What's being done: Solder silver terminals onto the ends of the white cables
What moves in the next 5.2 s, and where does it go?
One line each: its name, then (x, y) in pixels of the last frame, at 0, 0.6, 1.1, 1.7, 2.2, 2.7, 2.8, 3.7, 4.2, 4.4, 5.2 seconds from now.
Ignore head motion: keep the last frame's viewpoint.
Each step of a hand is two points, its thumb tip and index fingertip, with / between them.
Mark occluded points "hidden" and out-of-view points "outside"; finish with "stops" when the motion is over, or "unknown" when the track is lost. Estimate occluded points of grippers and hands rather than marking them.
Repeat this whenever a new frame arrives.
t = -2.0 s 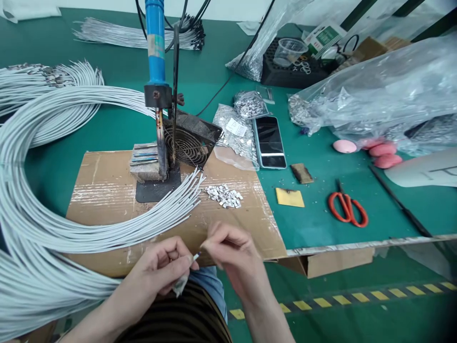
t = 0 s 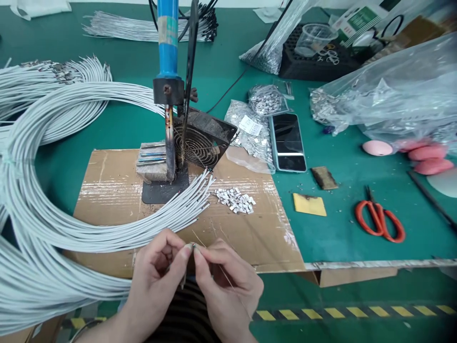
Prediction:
white cable: (179, 257) (170, 254) (172, 261) (171, 259) (158, 244) (160, 246) (161, 246) (165, 242) (167, 238) (166, 233) (155, 215)
thin solder wire: (223, 272) (226, 260) (221, 273) (216, 253) (294, 223) (308, 229) (296, 231) (236, 243) (233, 240) (214, 222) (222, 238)
small silver terminal: hidden hidden hidden hidden hidden (253, 213) (247, 209) (192, 232) (193, 229) (195, 222) (179, 201)
left hand: (188, 242)/(186, 260) (191, 242)/(191, 249) (188, 242)/(185, 250) (191, 244)/(186, 257) (183, 230)/(174, 236) (183, 233)/(178, 239) (183, 233)/(177, 239) (186, 231)/(184, 237) (189, 232)/(185, 236) (186, 226)/(182, 229) (172, 204)/(171, 209)
right hand: (194, 250)/(191, 257) (195, 247)/(190, 241) (189, 249)/(182, 253) (196, 243)/(197, 266) (255, 198)/(254, 198) (253, 201)/(261, 204) (244, 207)/(254, 208) (195, 229)/(189, 224) (201, 223)/(191, 221) (217, 216)/(204, 203) (196, 209)/(198, 224)

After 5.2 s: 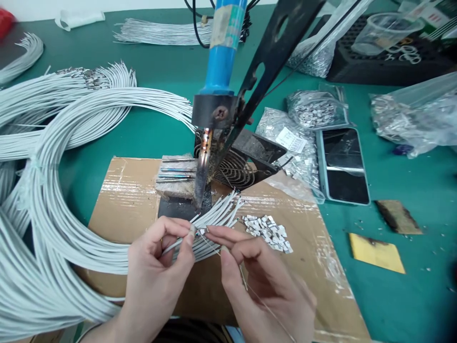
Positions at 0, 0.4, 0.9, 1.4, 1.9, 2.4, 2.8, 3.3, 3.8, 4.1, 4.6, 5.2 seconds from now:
white cable: (172, 246) (173, 239) (169, 226) stops
thin solder wire: (263, 303) (263, 293) (262, 275) (263, 274) (263, 274) (264, 275) (260, 273) stops
small silver terminal: (202, 232) (202, 224) (198, 213) stops
left hand: (192, 233)/(192, 242) (192, 226)/(193, 236) (188, 214)/(189, 222) stops
right hand: (223, 247)/(226, 271) (221, 239)/(226, 261) (216, 224)/(220, 243) (218, 222)/(223, 243) (217, 224)/(222, 243) (218, 222)/(222, 241) (217, 221)/(220, 240) stops

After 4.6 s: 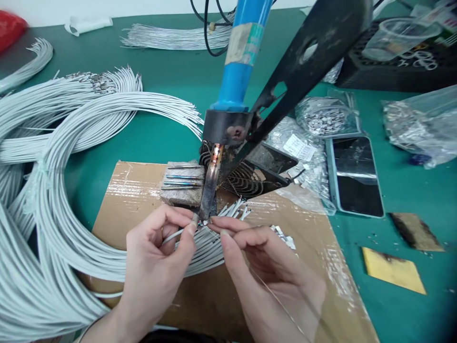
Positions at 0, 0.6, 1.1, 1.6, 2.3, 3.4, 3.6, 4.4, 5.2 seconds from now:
white cable: (173, 235) (172, 236) (171, 237) (172, 238) (171, 238) (172, 238) (171, 239) (173, 239) (199, 295)
thin solder wire: (271, 293) (272, 295) (271, 297) (271, 296) (269, 296) (265, 295) (265, 296) (267, 300) (417, 342)
small silver terminal: (204, 223) (204, 223) (203, 223) (205, 224) (203, 224) (203, 225) (204, 224) (204, 224) (237, 290)
left hand: (198, 226)/(196, 232) (196, 224)/(195, 231) (191, 224)/(193, 231) (192, 223)/(194, 233) (195, 225)/(195, 232) (194, 225)/(196, 234) (194, 224)/(197, 234) (196, 226)/(198, 236) (162, 293)/(175, 281)
right hand: (222, 232)/(227, 253) (223, 232)/(226, 255) (221, 233)/(225, 254) (222, 232)/(226, 254) (220, 232)/(223, 252) (217, 232)/(219, 250) (217, 231)/(218, 245) (217, 235)/(219, 252) outside/(356, 292)

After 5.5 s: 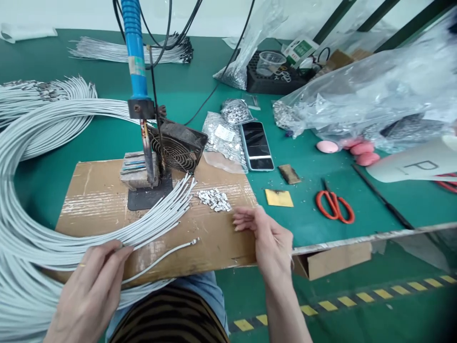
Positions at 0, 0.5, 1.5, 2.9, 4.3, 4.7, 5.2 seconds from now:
white cable: hidden (148, 271) (141, 256) (146, 264) (135, 238) (136, 237) (140, 242)
thin solder wire: (258, 221) (218, 260) (198, 256) (205, 251) (216, 231) (194, 233) (193, 242)
small silver terminal: hidden hidden hidden hidden (184, 224) (161, 228) (164, 232)
left hand: (121, 262)/(132, 251) (170, 257)/(171, 267) (162, 238)/(156, 260) (172, 244)/(162, 264) (160, 225)/(154, 230) (160, 225)/(156, 230) (166, 225)/(158, 233)
right hand: (255, 204)/(236, 211) (186, 255)/(183, 250) (166, 243)/(159, 240) (168, 244)/(168, 258) (187, 220)/(184, 221) (162, 225)/(158, 225) (166, 230)/(159, 232)

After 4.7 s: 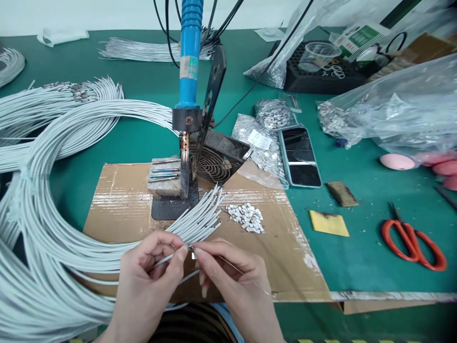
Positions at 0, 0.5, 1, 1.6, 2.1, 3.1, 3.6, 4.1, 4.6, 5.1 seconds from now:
white cable: (164, 259) (169, 265) (168, 264) (170, 263) (172, 257) (163, 232) (161, 221) (160, 216) stops
thin solder wire: (236, 269) (231, 276) (243, 266) (251, 269) (247, 267) (242, 263) (234, 252) (233, 246) (235, 242) (235, 241)
small silver terminal: (193, 253) (194, 255) (203, 251) (203, 248) (199, 250) (195, 219) (188, 208) (187, 203) stops
left hand: (191, 248)/(186, 253) (198, 248)/(187, 256) (199, 254)/(189, 258) (197, 255)/(190, 259) (200, 251)/(193, 258) (187, 222)/(183, 231) (181, 211)/(181, 217) (185, 206)/(181, 212) (184, 204)/(180, 209) (183, 202)/(178, 208)
right hand: (195, 251)/(188, 249) (196, 254)/(189, 256) (208, 245)/(201, 248) (206, 244)/(201, 240) (202, 245)/(195, 239) (216, 226)/(215, 243) (207, 219)/(208, 234) (205, 214)/(207, 230) (205, 211)/(207, 227) (206, 210)/(208, 226)

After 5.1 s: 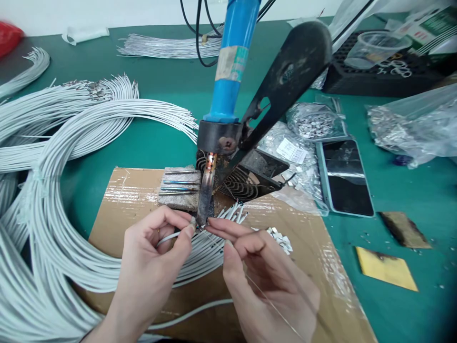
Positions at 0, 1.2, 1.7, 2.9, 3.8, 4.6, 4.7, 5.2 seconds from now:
right hand: (225, 241)/(228, 265) (222, 242)/(226, 265) (220, 242)/(224, 263) (217, 238)/(221, 259) (214, 239)/(218, 258) (216, 237)/(218, 256) (218, 237)/(218, 256) (215, 240)/(218, 258)

